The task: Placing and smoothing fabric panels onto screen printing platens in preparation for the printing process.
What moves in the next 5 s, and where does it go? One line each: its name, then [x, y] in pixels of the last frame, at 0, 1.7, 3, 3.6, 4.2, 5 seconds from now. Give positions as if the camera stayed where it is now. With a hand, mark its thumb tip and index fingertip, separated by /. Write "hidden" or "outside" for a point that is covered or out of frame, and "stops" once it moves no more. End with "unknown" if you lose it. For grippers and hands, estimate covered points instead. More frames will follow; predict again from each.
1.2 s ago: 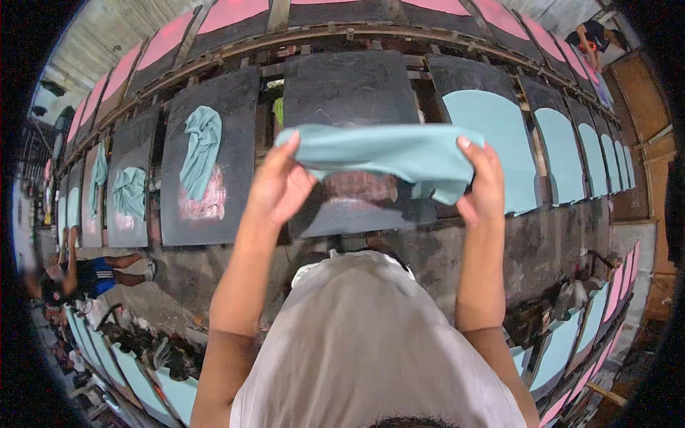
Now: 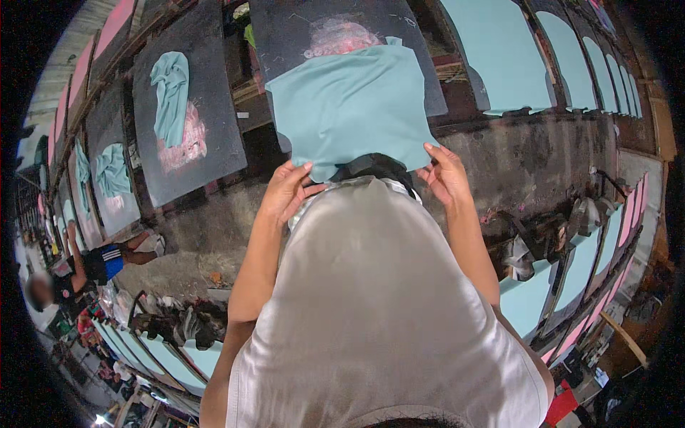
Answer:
light teal fabric panel: [351, 109] outside [328, 16] [330, 24] [335, 37] [340, 57]
left hand: [312, 166]/[318, 160] outside [288, 90]/[293, 83] [281, 101]/[287, 93] [285, 119]/[291, 112] [294, 147]/[302, 144]
right hand: [426, 147]/[422, 142] outside [406, 54]/[401, 52] [418, 77]/[407, 73] [427, 92]/[417, 87] [435, 119]/[425, 115]

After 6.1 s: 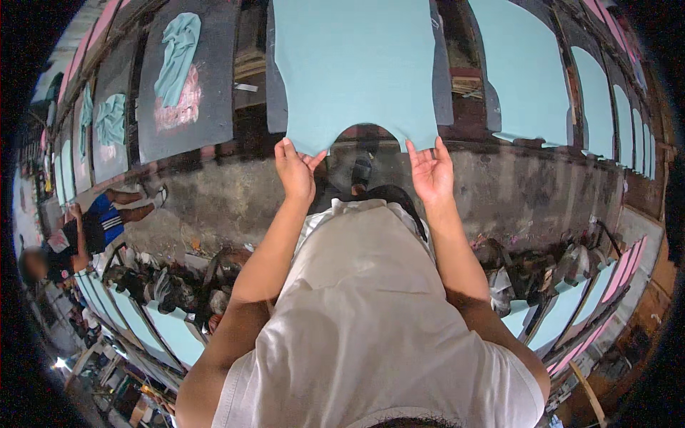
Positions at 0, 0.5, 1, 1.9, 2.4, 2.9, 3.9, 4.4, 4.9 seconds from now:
left hand: [287, 140]/[296, 138] [288, 141]/[296, 141] [289, 141]/[299, 141] [297, 162]/[299, 164] [277, 202]/[272, 197] [300, 141]/[300, 134] [285, 67]/[270, 71] [283, 63]/[276, 66] [287, 74]/[278, 73]
right hand: [441, 140]/[431, 134] [438, 141]/[426, 135] [440, 142]/[428, 135] [420, 152]/[409, 154] [417, 203]/[415, 203] [421, 137]/[418, 132] [431, 50]/[447, 58] [430, 54]/[440, 59] [429, 58]/[437, 55]

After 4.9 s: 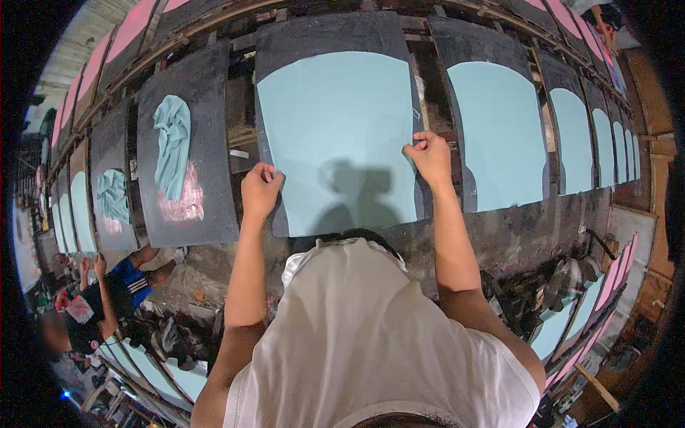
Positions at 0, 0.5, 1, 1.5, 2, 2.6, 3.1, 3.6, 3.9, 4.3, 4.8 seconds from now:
light teal fabric panel: [171, 144] [171, 144] [171, 144] [171, 144] [171, 144] [175, 144] [153, 160] [119, 175] [105, 176] [109, 107] [174, 153]
left hand: [279, 175]/[271, 173] [280, 176]/[270, 177] [270, 177]/[263, 185] [268, 182]/[260, 193] [239, 236]/[237, 243] [168, 179]/[162, 184] [124, 161]/[129, 164] [86, 159]/[96, 157] [54, 171]/[63, 164] unknown
right hand: [409, 147]/[417, 141] [413, 153]/[421, 148] [420, 159]/[426, 160] [432, 154]/[438, 154] [424, 185]/[431, 171] [334, 205]/[340, 202] [150, 180]/[158, 174] [110, 181]/[104, 152] [119, 169]/[119, 156] [130, 99]/[138, 86] [137, 214]/[139, 200]

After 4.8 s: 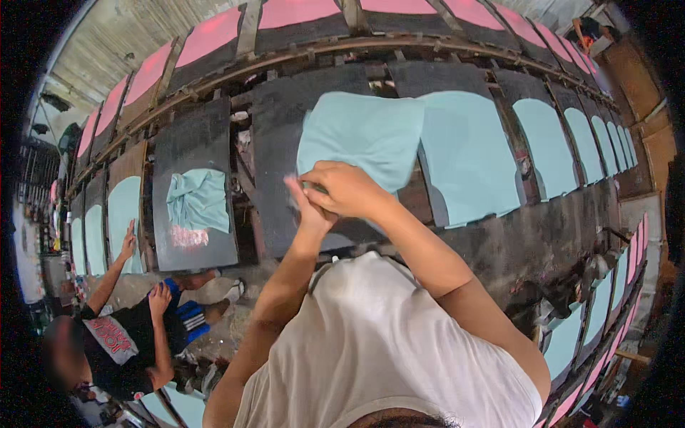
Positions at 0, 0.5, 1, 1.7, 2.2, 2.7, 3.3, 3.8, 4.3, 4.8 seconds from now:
light teal fabric panel: [362, 139] [372, 180] [363, 236] [362, 240] [364, 245] [361, 242] [349, 199] [296, 55] [303, 78] [314, 118]
left hand: [290, 175]/[324, 166] [338, 182]/[360, 164] [309, 245]/[303, 225] [297, 263]/[304, 235] [323, 275]/[319, 264] [301, 264]/[303, 239] [248, 200]/[260, 193] [220, 28]/[224, 27] [252, 122]/[254, 118] [267, 172]/[271, 167]
right hand: [313, 192]/[312, 180] [410, 196]/[375, 211] [413, 216]/[403, 226] [403, 228]/[391, 224] [403, 241]/[391, 243] [425, 225]/[417, 225] [446, 144]/[438, 141] [366, 1]/[364, 6] [366, 90]/[362, 88] [379, 148]/[370, 145]

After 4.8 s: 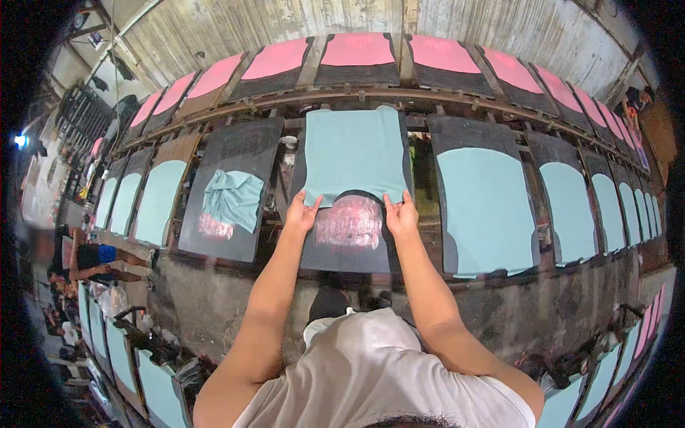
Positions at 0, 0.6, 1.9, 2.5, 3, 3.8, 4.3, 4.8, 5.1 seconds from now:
light teal fabric panel: [354, 153] [357, 171] [352, 205] stops
left hand: [303, 191]/[307, 188] [302, 224]/[308, 221] [292, 263]/[300, 263] [292, 271]/[299, 270] [291, 271]/[299, 270] [295, 272]/[303, 271] [293, 273]/[301, 272] [305, 278]/[310, 279] [287, 330]/[289, 321]
right hand: [406, 191]/[400, 187] [407, 230]/[400, 223] [406, 274]/[398, 267] [407, 279]/[399, 272] [405, 280]/[398, 274] [408, 280]/[400, 274] [405, 280]/[397, 275] [407, 282]/[397, 278] [413, 333]/[413, 336]

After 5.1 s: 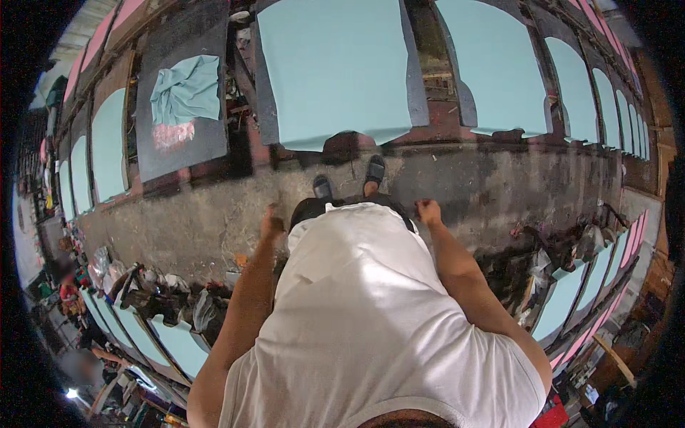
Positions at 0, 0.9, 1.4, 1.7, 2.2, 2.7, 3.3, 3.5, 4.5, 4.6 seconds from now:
light teal fabric panel: [335, 66] [335, 66] [335, 66] [335, 66] [335, 66] [340, 61] [328, 34] [338, 41] [340, 57] [340, 58]
left hand: [286, 219]/[286, 209] [266, 160]/[268, 159] [256, 74]/[258, 78] [260, 79]/[258, 86] [252, 25]/[251, 23] [266, 24]/[262, 23] [246, 10]/[242, 10] [253, 7]/[245, 9] [262, 17]/[258, 22] [260, 17]/[256, 22]
right hand: [421, 198]/[421, 201] [430, 137]/[426, 143] [420, 63]/[424, 66] [417, 57]/[422, 62] outside/[411, 1] [400, 4]/[404, 3] outside outside outside outside

